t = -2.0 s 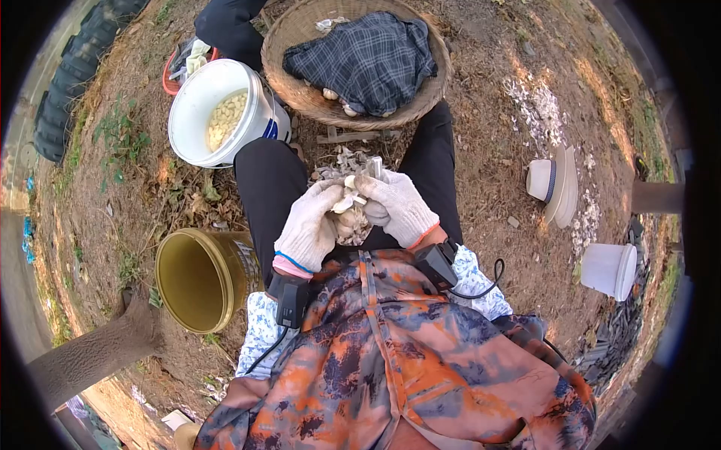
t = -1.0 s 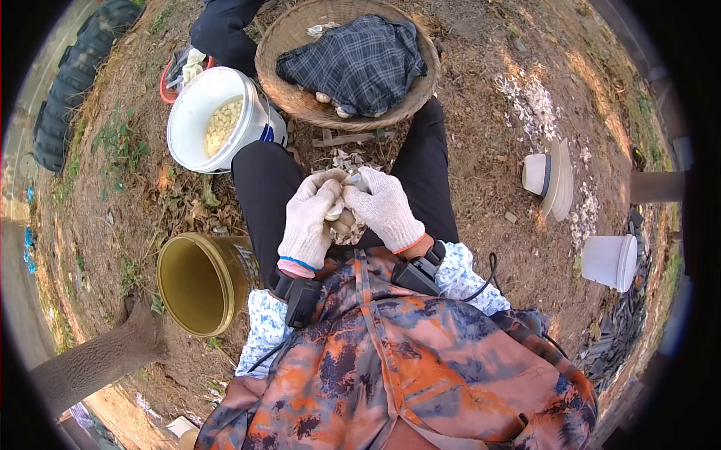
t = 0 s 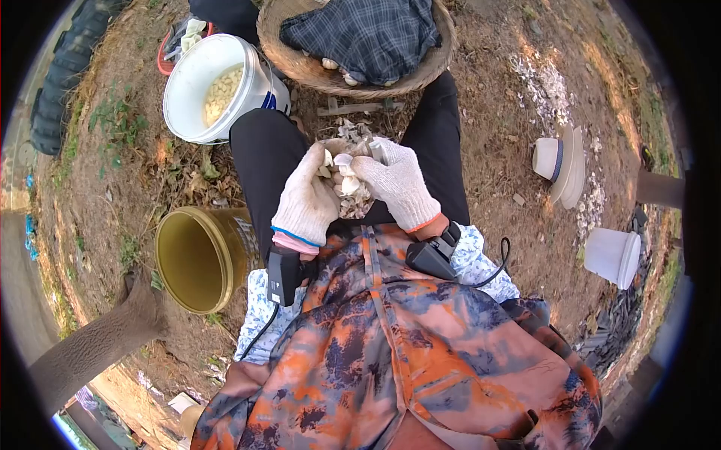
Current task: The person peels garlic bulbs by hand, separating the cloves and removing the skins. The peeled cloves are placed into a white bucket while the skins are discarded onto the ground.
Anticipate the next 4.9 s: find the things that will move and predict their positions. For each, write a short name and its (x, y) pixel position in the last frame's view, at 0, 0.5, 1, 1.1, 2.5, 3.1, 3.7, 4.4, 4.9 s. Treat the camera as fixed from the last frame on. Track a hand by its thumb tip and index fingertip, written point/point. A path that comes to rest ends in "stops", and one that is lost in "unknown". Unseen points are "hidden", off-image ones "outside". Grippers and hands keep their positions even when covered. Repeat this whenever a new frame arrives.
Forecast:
handful of garlic cloves: (340, 174) (335, 175) (336, 184) (336, 184) hidden (326, 168) (324, 183) (329, 173) (332, 171)
small metal peeling knife: (375, 151) (365, 149) (349, 164) (356, 155) (369, 148) (384, 141) (347, 179) (348, 175) (349, 172)
left hand: (314, 145)/(334, 146) (309, 145)/(325, 145) (317, 151)/(333, 152) (320, 146)/(340, 148) (334, 146)/(345, 148) (313, 148)/(341, 151) (324, 160)/(329, 169) (313, 149)/(330, 151) (317, 159)/(336, 160)
right hand: (354, 161)/(356, 162) (343, 163)/(353, 159) (339, 168)/(338, 158) (344, 165)/(339, 157) (345, 158)/(345, 161) (366, 154)/(367, 158) (341, 195)/(351, 180) (348, 188)/(344, 180) (349, 183)/(348, 183)

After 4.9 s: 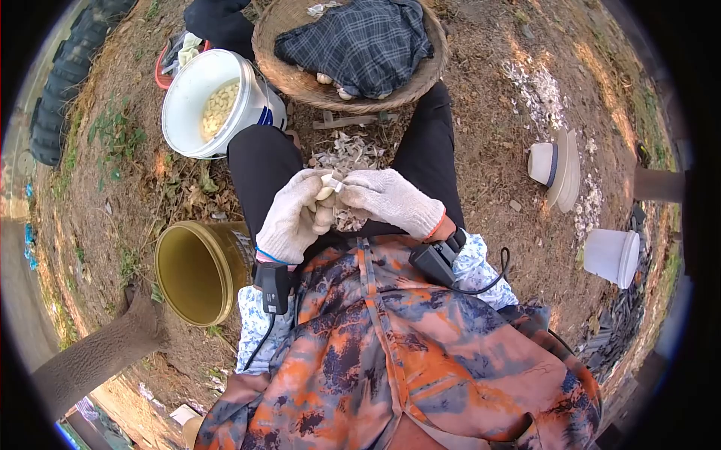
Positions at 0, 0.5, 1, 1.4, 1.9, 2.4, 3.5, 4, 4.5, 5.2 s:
handful of garlic cloves: (327, 187) (336, 187) (337, 190) (324, 190) (329, 189) (320, 189) (303, 175) hidden hidden hidden
small metal peeling knife: (344, 187) (352, 175) (355, 176) (375, 159) (354, 173) (364, 165) (373, 168) (371, 129) hidden hidden
left hand: (312, 175)/(331, 175) (330, 180)/(340, 176) (329, 180)/(341, 176) (315, 172)/(328, 167) (318, 169)/(332, 171) (304, 164)/(320, 161) (276, 158)/(303, 148) (216, 108)/(231, 108) (254, 113)/(273, 112) (257, 111)/(279, 108)
right hand: (344, 198)/(343, 198) (347, 186)/(347, 172) (347, 187)/(350, 176) (359, 175)/(352, 179) (342, 191)/(345, 196) (346, 178)/(345, 186) (364, 179)/(378, 180) (367, 135)/(368, 123) (349, 93)/(345, 89) (317, 80)/(319, 78)

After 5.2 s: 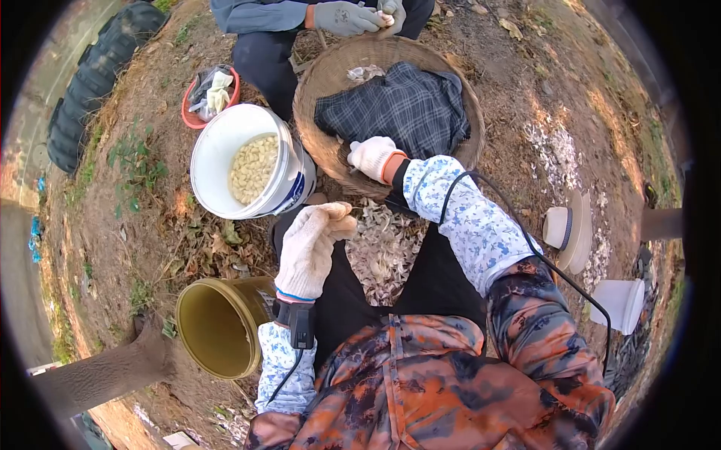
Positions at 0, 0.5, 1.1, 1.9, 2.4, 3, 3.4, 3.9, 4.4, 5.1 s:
small metal peeling knife: hidden (353, 169) (363, 83) (361, 76) (345, 106) (337, 108) (361, 133) (404, 235) (421, 252) (410, 275)
dark plaid cloth: (399, 111) (399, 111) (396, 124) (413, 116) stops
garlic bulb: hidden hidden hidden (341, 112) (341, 120) (341, 133) (341, 147) (370, 242) (387, 260) (381, 282)
left hand: (314, 214)/(335, 211) (309, 216)/(330, 210) (303, 210)/(327, 204) (296, 210)/(323, 207) (299, 209)/(327, 204) (299, 205)/(325, 204) (321, 197)/(323, 180) (372, 259)/(357, 222) (363, 265)/(366, 246) (369, 280)/(372, 265)
right hand: (358, 157)/(359, 153) (355, 162)/(354, 160) (352, 92)/(360, 95) (355, 86)/(358, 73) (349, 108)/(348, 102) (352, 114)/(342, 104) (352, 163)/(349, 139) (380, 253)/(372, 223) (397, 277)/(391, 234) (386, 294)/(380, 263)

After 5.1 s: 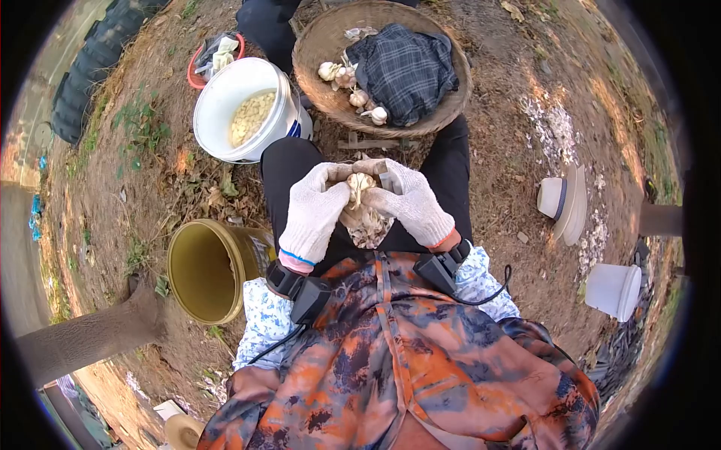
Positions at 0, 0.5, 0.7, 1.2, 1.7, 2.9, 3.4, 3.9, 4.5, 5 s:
small metal peeling knife: (389, 180) (399, 168) (393, 170) (381, 176) (351, 195) (350, 201) (365, 180) (369, 183) hidden hidden
garlic bulb: (359, 186) (363, 180) (346, 192) (341, 225) (324, 227) (312, 229) (331, 232) (337, 234) (326, 235) (330, 218)
left hand: (348, 182)/(352, 173) (338, 177)/(348, 164) (320, 167)/(334, 160) (343, 178)/(358, 180) (332, 176)/(343, 183) (328, 184)/(343, 182) (342, 188)/(347, 187) (349, 189)/(356, 188) (336, 188)/(350, 183) (316, 172)/(333, 170)
right hand: (364, 195)/(360, 169) (376, 176)/(362, 165) (348, 204)/(344, 175) (361, 186)/(365, 175) (354, 206)/(352, 195) (354, 209)/(356, 223) (357, 195)/(356, 200) (361, 190)/(364, 185) (380, 183)/(373, 191) (340, 228)/(338, 200)

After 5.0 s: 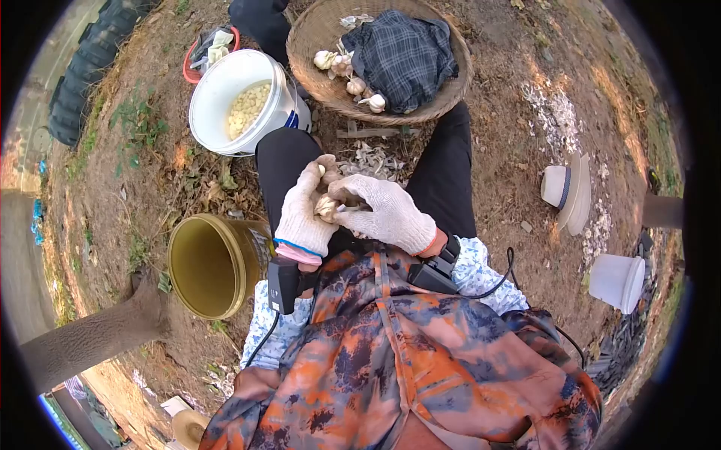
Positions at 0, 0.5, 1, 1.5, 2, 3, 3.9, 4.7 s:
small metal peeling knife: hidden (361, 187) (365, 197) (366, 183) (362, 184) (356, 187) (375, 167) (400, 157)
garlic bulb: (327, 209) (330, 200) (336, 201) (344, 213) (342, 227) (329, 228) (339, 229) (328, 234)
left hand: (311, 163)/(329, 159) (307, 163)/(326, 159) (311, 160)/(324, 152) (330, 157)/(337, 159) (354, 174)/(373, 169) (338, 171)/(352, 171) (343, 173)/(350, 175) (331, 175)/(354, 172)
right hand: (337, 220)/(334, 191) (343, 206)/(349, 184) (341, 211)/(340, 184) (348, 200)/(357, 195) (365, 172)/(357, 167) (360, 196)/(358, 189) (361, 186)/(362, 188) (384, 172)/(379, 174)

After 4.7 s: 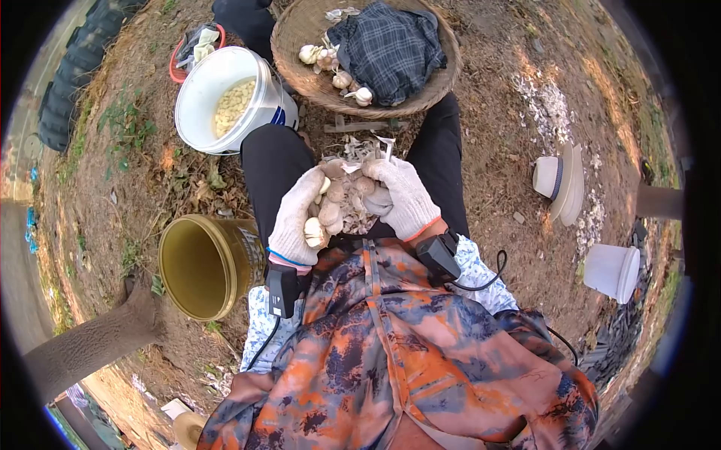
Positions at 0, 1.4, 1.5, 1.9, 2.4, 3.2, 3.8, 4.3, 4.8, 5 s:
small metal peeling knife: (386, 151) (348, 190) (349, 185) (383, 164) (343, 185) (342, 188) (364, 172) (374, 164) (370, 171) (368, 166)
garlic bulb: (314, 232) (324, 212) (325, 210) (331, 228) (319, 224) (321, 226) (330, 224) (327, 228) (325, 227) (333, 230)
left hand: (316, 172)/(339, 167) (309, 162)/(321, 168) (312, 160)/(326, 168) (333, 175)/(350, 178) (321, 171)/(337, 174) (324, 172)/(343, 172) (330, 171)/(338, 173) (333, 175)/(345, 179) (326, 174)/(343, 170) (338, 180)/(343, 170)
right hand: (371, 166)/(365, 169) (324, 211)/(334, 212) (329, 205)/(334, 210) (354, 173)/(346, 168) (348, 194)/(349, 185) (345, 198)/(340, 188) (345, 183)/(348, 183) (356, 175)/(350, 181) (355, 185)/(364, 189) (356, 178)/(358, 186)

